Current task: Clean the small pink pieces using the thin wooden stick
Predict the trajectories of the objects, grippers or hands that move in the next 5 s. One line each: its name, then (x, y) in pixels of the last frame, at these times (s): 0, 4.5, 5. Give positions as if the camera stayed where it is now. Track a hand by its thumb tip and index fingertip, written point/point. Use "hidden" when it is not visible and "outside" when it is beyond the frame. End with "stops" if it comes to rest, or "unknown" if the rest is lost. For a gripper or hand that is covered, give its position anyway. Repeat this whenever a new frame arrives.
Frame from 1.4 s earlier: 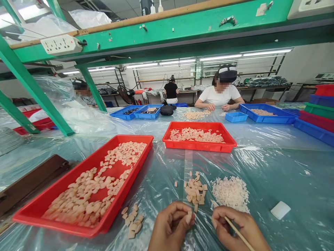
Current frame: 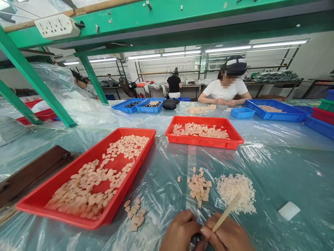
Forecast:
left hand: (204, 240)/(206, 242) (198, 232)/(209, 203) (203, 233)/(193, 186)

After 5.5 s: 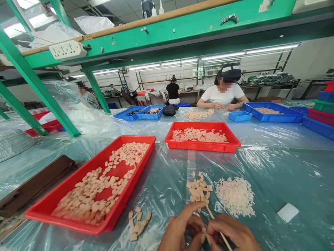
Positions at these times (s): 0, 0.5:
left hand: (203, 237)/(206, 204) (194, 236)/(206, 236)

